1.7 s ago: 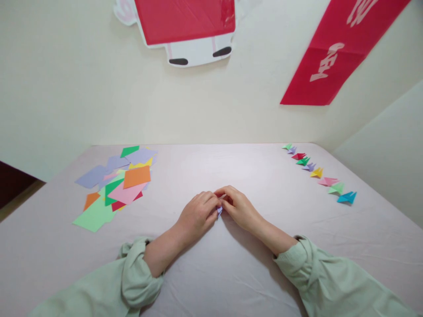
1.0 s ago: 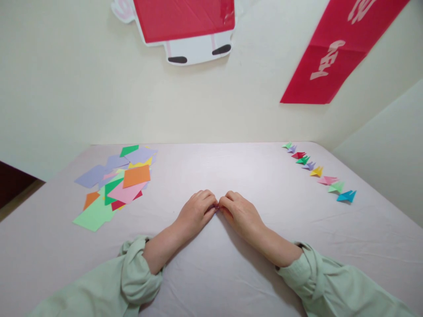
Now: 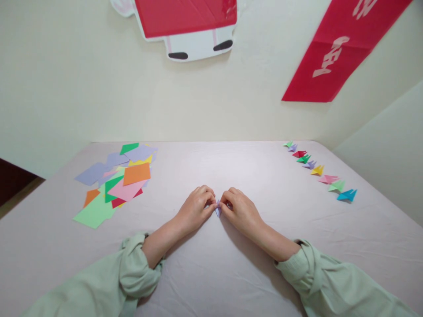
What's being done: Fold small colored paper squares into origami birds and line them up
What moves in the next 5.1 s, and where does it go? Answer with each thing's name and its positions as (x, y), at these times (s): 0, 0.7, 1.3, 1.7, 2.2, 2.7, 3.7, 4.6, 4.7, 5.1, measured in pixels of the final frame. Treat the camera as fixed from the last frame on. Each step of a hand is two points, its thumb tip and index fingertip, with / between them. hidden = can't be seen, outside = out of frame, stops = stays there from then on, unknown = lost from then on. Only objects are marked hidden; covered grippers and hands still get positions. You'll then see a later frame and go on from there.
left hand: (218, 203)/(215, 208) (216, 205)/(215, 207) (211, 210)/(215, 213) (211, 216)/(217, 213) (211, 220)/(219, 210) (214, 222)/(223, 209) (213, 222)/(220, 209) (216, 202)/(218, 202) stops

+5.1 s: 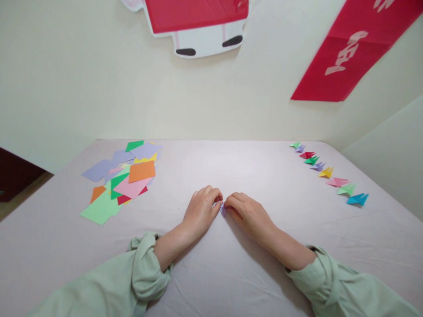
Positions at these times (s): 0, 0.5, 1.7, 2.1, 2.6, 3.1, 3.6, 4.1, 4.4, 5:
left hand: (220, 202)/(222, 202) (220, 203)/(221, 203) (211, 217)/(221, 210) (212, 216)/(221, 212) (211, 220)/(223, 210) (212, 219)/(223, 208) (210, 219)/(223, 209) (211, 220)/(221, 210) (210, 221)/(222, 209) (221, 206)/(221, 203)

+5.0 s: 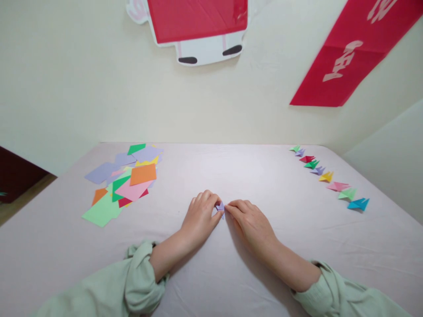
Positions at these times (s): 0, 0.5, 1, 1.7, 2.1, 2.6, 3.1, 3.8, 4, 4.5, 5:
left hand: (221, 210)/(221, 207) (223, 205)/(224, 206) (222, 200)/(221, 202) (223, 203)/(225, 204) (217, 206)/(226, 198) (211, 208)/(219, 209) (217, 216)/(225, 214) (219, 212)/(221, 216) stops
right hand: (232, 216)/(224, 210) (228, 211)/(224, 208) (231, 211)/(228, 210) (231, 206)/(228, 206) (234, 213)/(227, 214) (224, 217)/(222, 217) (232, 213)/(225, 213) (228, 213)/(226, 214) (230, 210)/(226, 214) (227, 208)/(227, 212) (227, 208)/(227, 211)

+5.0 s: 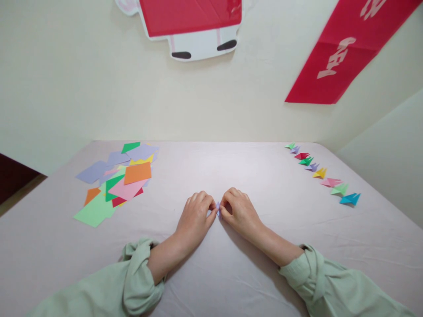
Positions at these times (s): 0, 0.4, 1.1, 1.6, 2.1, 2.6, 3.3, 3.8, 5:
small lavender folded origami paper: (218, 210) (218, 211) (219, 209) (219, 211) (219, 205) (218, 206) (218, 210) (218, 208) (215, 196)
left hand: (216, 209)/(215, 211) (214, 210)/(218, 210) (209, 222)/(221, 210) (207, 222)/(220, 210) (207, 223)/(220, 210) (207, 223)/(220, 211) (210, 218)/(217, 209) (214, 209)/(216, 207) (212, 201)/(214, 196)
right hand: (223, 206)/(223, 209) (223, 206)/(223, 208) (223, 206)/(223, 208) (223, 207)/(222, 208) (226, 215)/(218, 210) (225, 217)/(217, 211) (230, 212)/(222, 212) (231, 210)/(222, 209) (221, 197)/(218, 204)

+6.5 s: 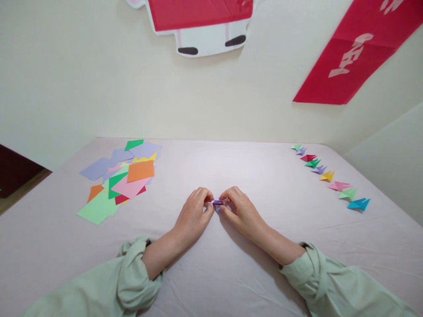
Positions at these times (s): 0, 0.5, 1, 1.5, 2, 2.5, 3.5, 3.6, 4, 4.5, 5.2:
left hand: (210, 205)/(213, 204) (215, 206)/(216, 208) (216, 203)/(217, 209) (218, 202)/(216, 208) (216, 202)/(217, 208) (215, 204)/(217, 207) stops

